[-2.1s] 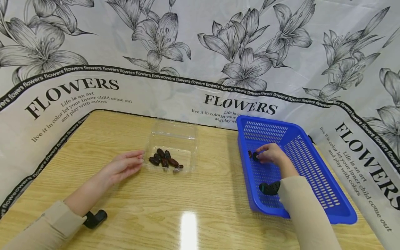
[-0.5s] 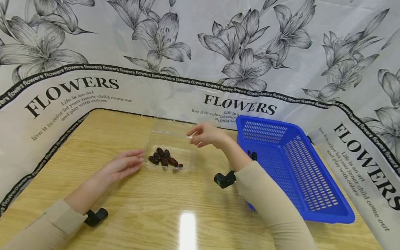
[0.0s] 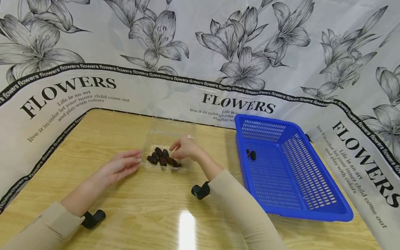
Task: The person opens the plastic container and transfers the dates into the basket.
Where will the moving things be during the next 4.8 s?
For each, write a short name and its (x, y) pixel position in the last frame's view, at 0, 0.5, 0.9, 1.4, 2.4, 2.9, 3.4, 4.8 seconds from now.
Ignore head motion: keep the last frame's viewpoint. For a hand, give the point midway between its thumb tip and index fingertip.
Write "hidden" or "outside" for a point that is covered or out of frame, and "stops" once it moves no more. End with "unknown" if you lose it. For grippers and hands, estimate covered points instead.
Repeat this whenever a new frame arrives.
reddish-brown date: (171, 161) (171, 161) (171, 160) (174, 145) (231, 129) (249, 135) (259, 142) (259, 155)
right hand: (178, 154) (174, 160) (174, 158) (179, 144) (236, 126) (254, 132) (264, 139) (263, 154)

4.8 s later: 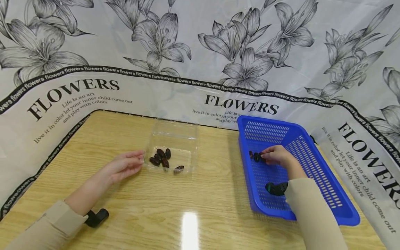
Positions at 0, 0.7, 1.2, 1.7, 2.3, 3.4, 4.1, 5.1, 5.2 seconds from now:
dark brown date: (179, 168) (179, 168) (179, 168) (179, 168) (179, 168) (178, 167) (175, 166) (182, 142) (184, 141)
right hand: (267, 156) (270, 153) (261, 134) (223, 128) (187, 154) (180, 167) (178, 163) (185, 138) (188, 137)

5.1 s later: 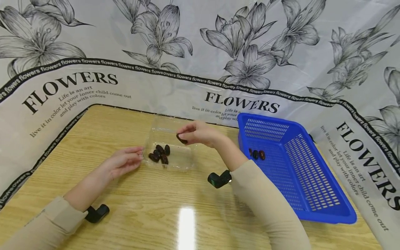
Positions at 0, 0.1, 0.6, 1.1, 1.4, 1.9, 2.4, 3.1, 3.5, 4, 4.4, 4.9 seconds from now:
dark brown date: (182, 139) (184, 138) (200, 133) (219, 134) (230, 133) (250, 134) (263, 141) (267, 150) (269, 154) stops
right hand: (186, 136) (188, 135) (205, 129) (223, 130) (233, 129) (255, 129) (269, 136) (271, 146) (271, 150) (271, 153) (273, 153) (276, 147)

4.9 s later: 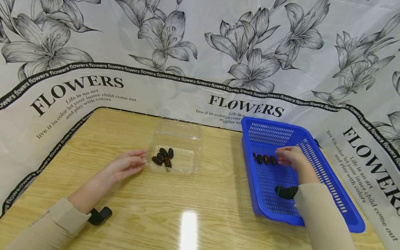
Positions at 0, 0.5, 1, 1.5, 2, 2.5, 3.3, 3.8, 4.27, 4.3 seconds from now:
right hand: (281, 151) (269, 136) (244, 124) (212, 131) (188, 143) (178, 149) (172, 151) (175, 152) (178, 150) (178, 150)

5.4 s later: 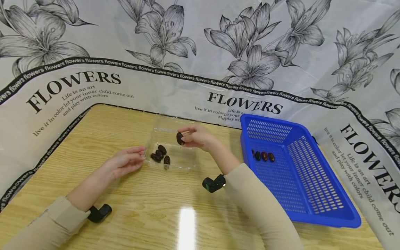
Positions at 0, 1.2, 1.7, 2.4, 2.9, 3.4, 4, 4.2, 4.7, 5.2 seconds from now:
dark brown date: (180, 138) (234, 128) (252, 136) (269, 143) (279, 153) (278, 157) stops
right hand: (187, 135) (241, 124) (259, 132) (275, 141) (283, 153) (285, 156) (287, 155) (287, 155) (285, 149) (254, 123)

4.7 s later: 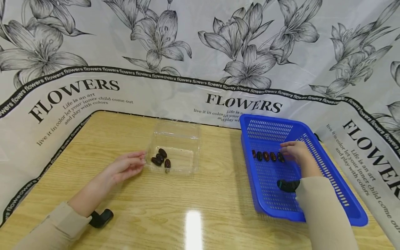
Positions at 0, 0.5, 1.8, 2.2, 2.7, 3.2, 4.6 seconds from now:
dark brown date: (168, 164) (168, 164) (168, 164) (167, 163) (168, 163) (174, 147) (243, 135)
right hand: (286, 147) (253, 123) (173, 162) (171, 163) (172, 160) (180, 145) (250, 131)

